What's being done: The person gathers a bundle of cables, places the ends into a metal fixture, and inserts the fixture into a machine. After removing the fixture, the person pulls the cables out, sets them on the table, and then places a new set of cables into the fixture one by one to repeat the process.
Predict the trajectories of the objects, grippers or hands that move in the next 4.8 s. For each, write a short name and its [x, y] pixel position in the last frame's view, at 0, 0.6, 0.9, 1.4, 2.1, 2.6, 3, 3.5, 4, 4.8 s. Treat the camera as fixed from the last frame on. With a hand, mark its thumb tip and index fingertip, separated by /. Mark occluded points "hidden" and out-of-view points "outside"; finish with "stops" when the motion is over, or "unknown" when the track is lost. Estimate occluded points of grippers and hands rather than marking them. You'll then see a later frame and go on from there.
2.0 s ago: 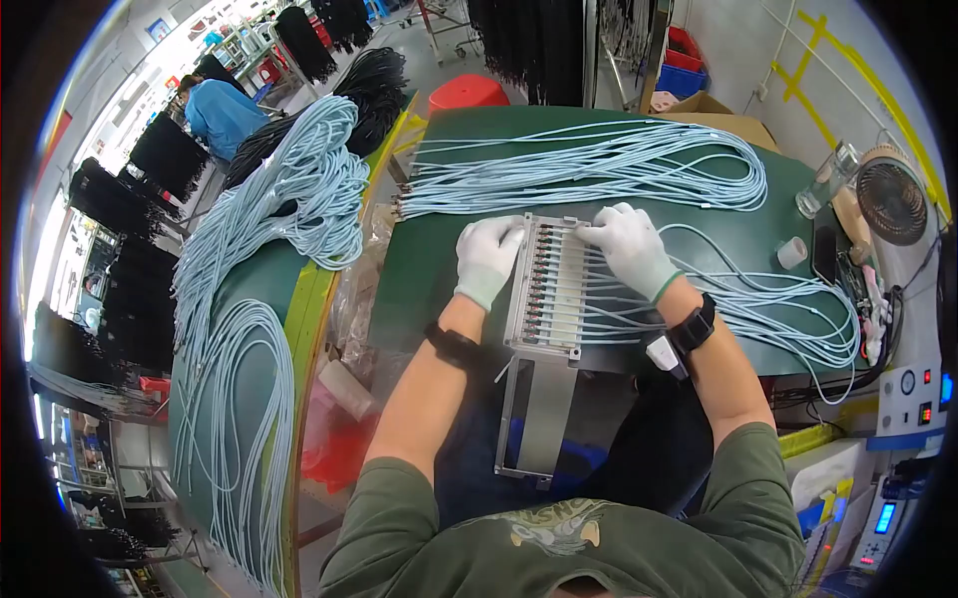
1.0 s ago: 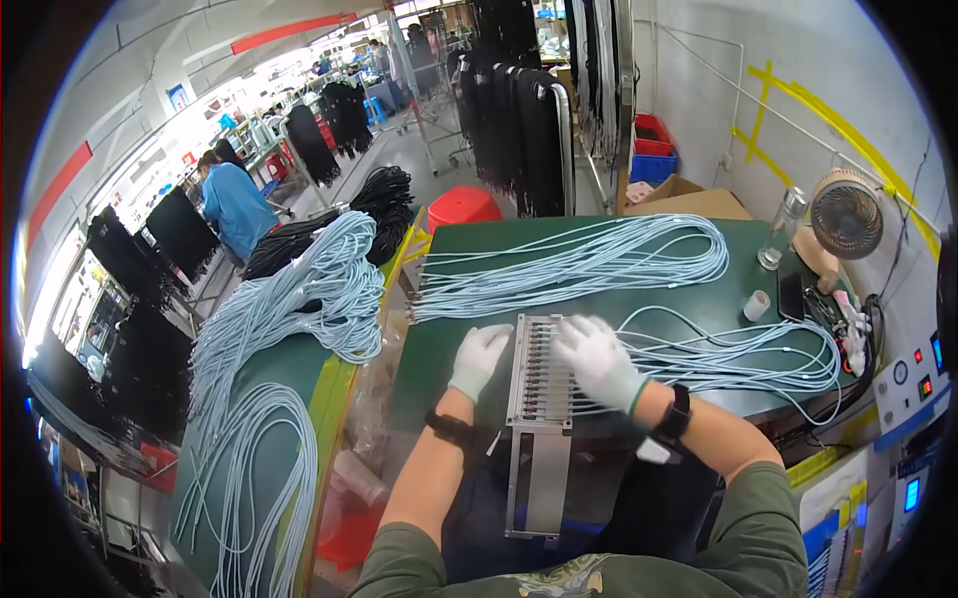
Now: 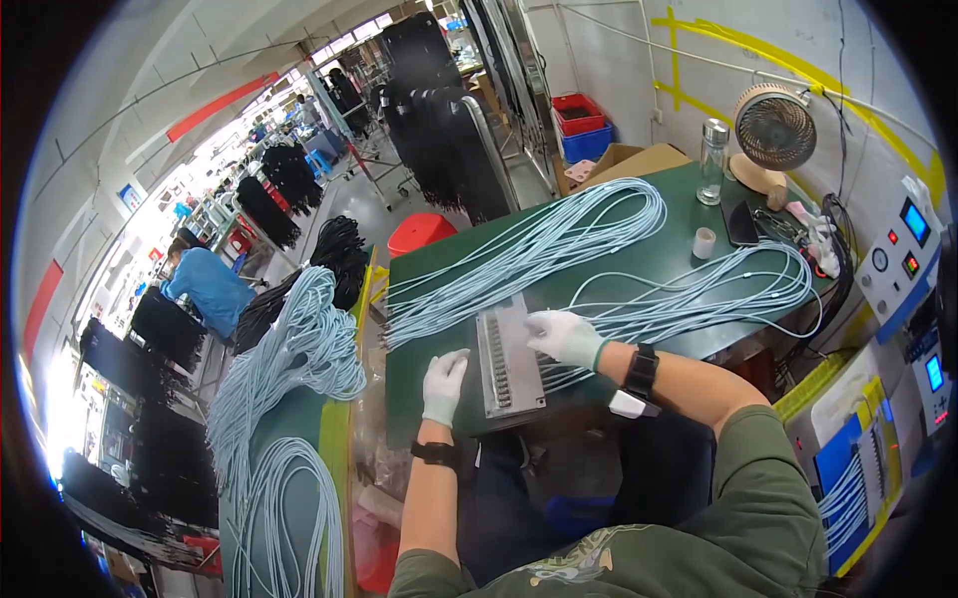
hinged metal cable fixture: [509, 356] [507, 355] [507, 355] [507, 355] [507, 355] [510, 338] [694, 323] hidden [870, 461] [865, 458]
hinged metal cable fixture: [873, 460] [891, 446] [871, 463] [876, 441] [507, 405] [533, 396] [534, 415] [521, 355] [517, 352] [499, 350]
bundle of light blue cables: [689, 303] [689, 303] [689, 303] [689, 303] [689, 303] [689, 303] [712, 374] [845, 517] [822, 514] [828, 514]
bundle of light blue cables: [841, 505] [841, 505] [841, 505] [815, 535] [633, 440] [624, 444] [616, 449] [618, 426] [590, 434] [576, 435]
left hand: [463, 360]/[468, 354] [464, 364]/[468, 358] [460, 355]/[464, 348] [477, 365]/[481, 356] [536, 433]/[543, 415] [519, 429]/[525, 411] [499, 423]/[510, 385] [468, 358]/[479, 347] [461, 359]/[472, 350] [445, 364]/[454, 353]
right hand: [527, 343]/[523, 320] [906, 464]/[911, 460] [886, 489]/[894, 485] [911, 454]/[910, 447] [550, 318]/[555, 304] [486, 310]/[514, 298] [802, 299]/[814, 265] unknown

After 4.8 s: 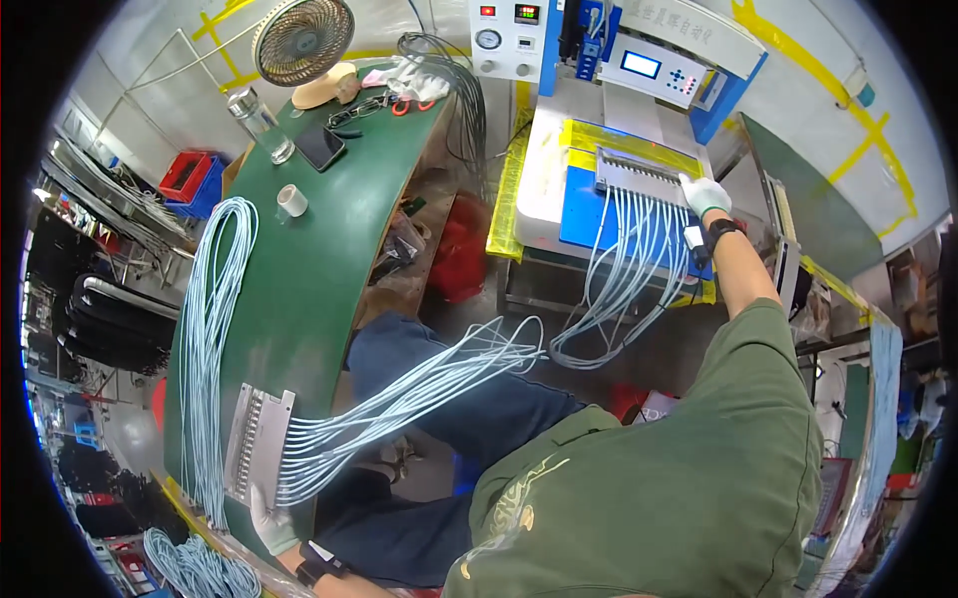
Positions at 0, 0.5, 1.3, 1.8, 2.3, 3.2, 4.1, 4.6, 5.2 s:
hinged metal cable fixture: [259, 444] [269, 425] [274, 437] [284, 422] [251, 483] [286, 434] stops
bundle of light blue cables: [632, 272] [599, 280] stops
bundle of light blue cables: [407, 401] [412, 385] [395, 359] [396, 362] [364, 419] [366, 391] [386, 425] [401, 473] [367, 480]
left hand: [258, 487]/[254, 472] [268, 470]/[263, 456] [304, 465]/[267, 463] [313, 459]/[291, 470] [255, 546]/[228, 534] [326, 481]/[267, 464] [364, 500]/[308, 449] [332, 476]/[337, 436] [273, 505]/[287, 487]
right hand: [685, 178]/[699, 183] [712, 239]/[704, 239] [411, 194]/[404, 196] [293, 353]/[313, 344] [297, 466]/[276, 452] [305, 426]/[317, 446] [376, 474]/[385, 474] [255, 420]/[242, 414] [372, 500]/[321, 478]

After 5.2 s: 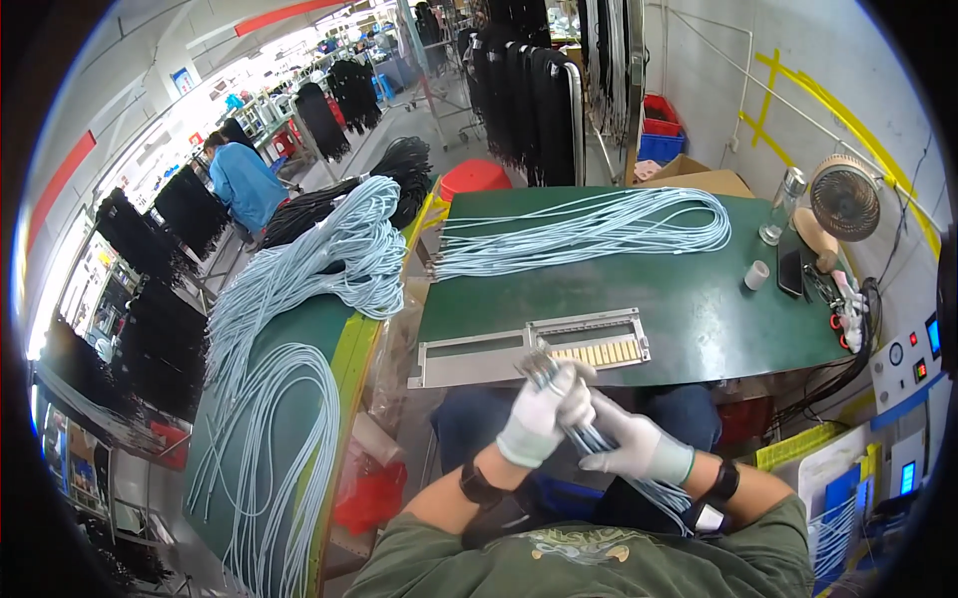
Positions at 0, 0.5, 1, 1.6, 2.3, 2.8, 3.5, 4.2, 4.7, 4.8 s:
hinged metal cable fixture: [584, 342] [584, 342] [584, 342] [565, 333] [578, 326] [574, 328] [573, 328] [572, 327] [566, 331] [560, 334]
bundle of light blue cables: [602, 444] [589, 332] [576, 247] hidden hidden hidden hidden hidden hidden hidden
bundle of light blue cables: [277, 448] [277, 448] [277, 448] [277, 448] [277, 448] [278, 464] [278, 463] [276, 457] [258, 451] [252, 457]
left hand: [564, 365]/[588, 377] [371, 279]/[389, 278] [467, 314]/[464, 310] [464, 412]/[456, 405] [337, 363]/[323, 372] [306, 368]/[305, 361] [337, 371]/[326, 373] [330, 360]/[325, 361] [275, 366]/[277, 366] [254, 377]/[258, 374]
right hand: [592, 456]/[585, 399] [771, 293]/[775, 293] [646, 321]/[641, 279] [606, 335]/[595, 305] [603, 327]/[601, 299] [603, 327]/[600, 299] [605, 326]/[600, 300] [607, 322]/[603, 299] [607, 304]/[603, 282] [589, 285]/[581, 268]

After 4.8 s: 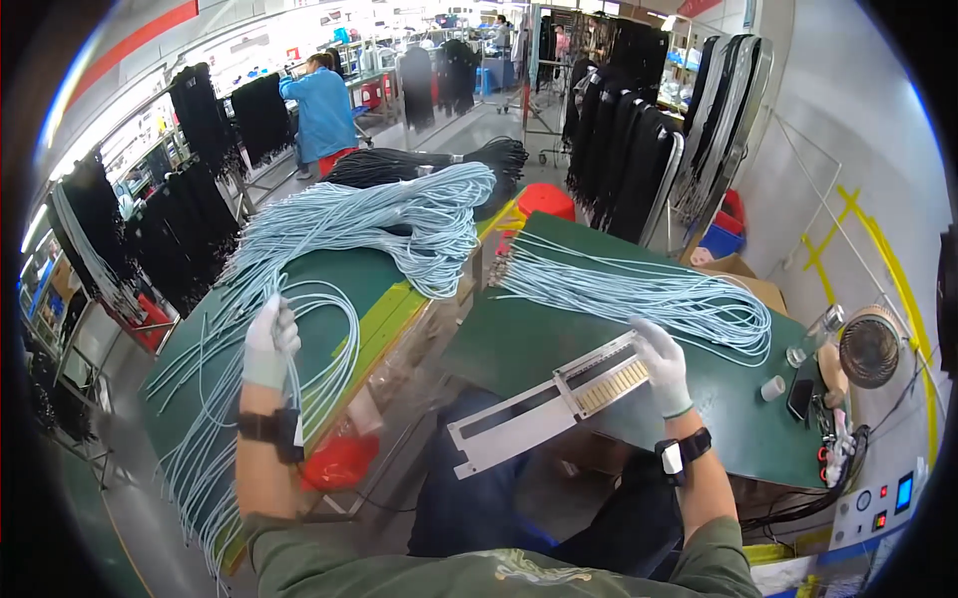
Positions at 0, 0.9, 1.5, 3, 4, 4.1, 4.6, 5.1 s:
bundle of light blue cables: [239, 381] [224, 407] [351, 338] [640, 474] [716, 464] [720, 458] [719, 458] [666, 463]
left hand: [276, 302]/[281, 302] [242, 375]/[243, 359] [165, 370]/[163, 362] [433, 491]/[445, 477] [617, 573]/[639, 576] [591, 576]/[609, 584] [590, 559]/[585, 576] [478, 497]/[466, 508]
right hand: [634, 344]/[631, 325] [216, 471]/[204, 439] [572, 297]/[548, 312] [856, 398]/[843, 393] [863, 385]/[827, 389] [869, 365]/[841, 368] [867, 362]/[846, 362] [828, 405]/[815, 406]

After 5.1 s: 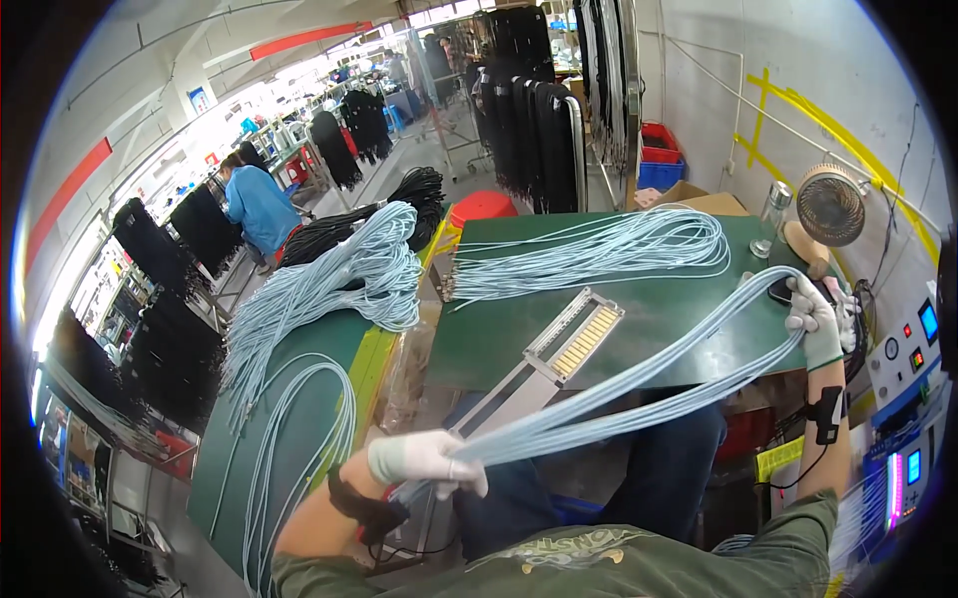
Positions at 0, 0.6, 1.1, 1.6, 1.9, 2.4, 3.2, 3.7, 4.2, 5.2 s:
hinged metal cable fixture: [573, 336] [573, 336] [573, 336] [573, 336] [573, 336] [573, 336] [566, 346] stops
bundle of light blue cables: [651, 392] [674, 357] [698, 338] [682, 335] [695, 335] [673, 321] [671, 330] [671, 332] [669, 332] [688, 330]
left hand: [479, 475]/[477, 491] [615, 350]/[606, 376] [607, 343]/[605, 366] [627, 341]/[623, 365] [642, 353]/[638, 377] [529, 334]/[523, 332] [510, 390]/[504, 372] [531, 419]/[517, 390] [497, 362]/[501, 352] [620, 364]/[629, 338]
right hand: [805, 277]/[792, 283] [793, 328]/[802, 319] [634, 354]/[635, 344] [738, 355]/[742, 335] [643, 373]/[634, 352] [671, 332]/[664, 327] [671, 329]/[673, 317] [607, 341]/[608, 335] [654, 308]/[652, 299] [670, 326]/[674, 325]

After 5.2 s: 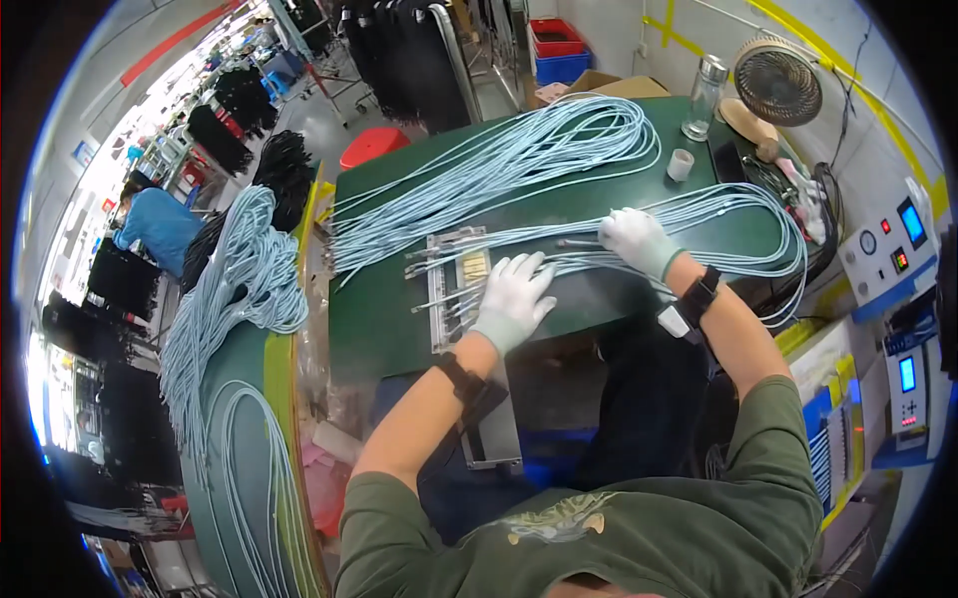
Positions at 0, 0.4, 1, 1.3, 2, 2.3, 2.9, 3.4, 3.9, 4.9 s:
bundle of light blue cables: [629, 244] [668, 247] [652, 249] [638, 244] [612, 237] [602, 243] [620, 234] stops
single light blue cable: hidden hidden hidden hidden hidden hidden [512, 272] [573, 281] stops
left hand: [552, 302]/[556, 270] [509, 270]/[508, 262] [427, 268]/[427, 262] [438, 277]/[436, 271] [477, 356]/[441, 313] [493, 364]/[445, 319] [497, 353]/[445, 313] [462, 330]/[455, 331] [476, 341]/[472, 344] [472, 335]/[476, 343]
right hand: [606, 243]/[610, 242] [556, 261]/[557, 245] [795, 252]/[800, 245] [769, 215]/[798, 190] [540, 244]/[529, 216] [522, 253]/[513, 226] [523, 276]/[522, 268] [507, 325]/[511, 311] [485, 346]/[494, 331] [484, 335]/[487, 332]

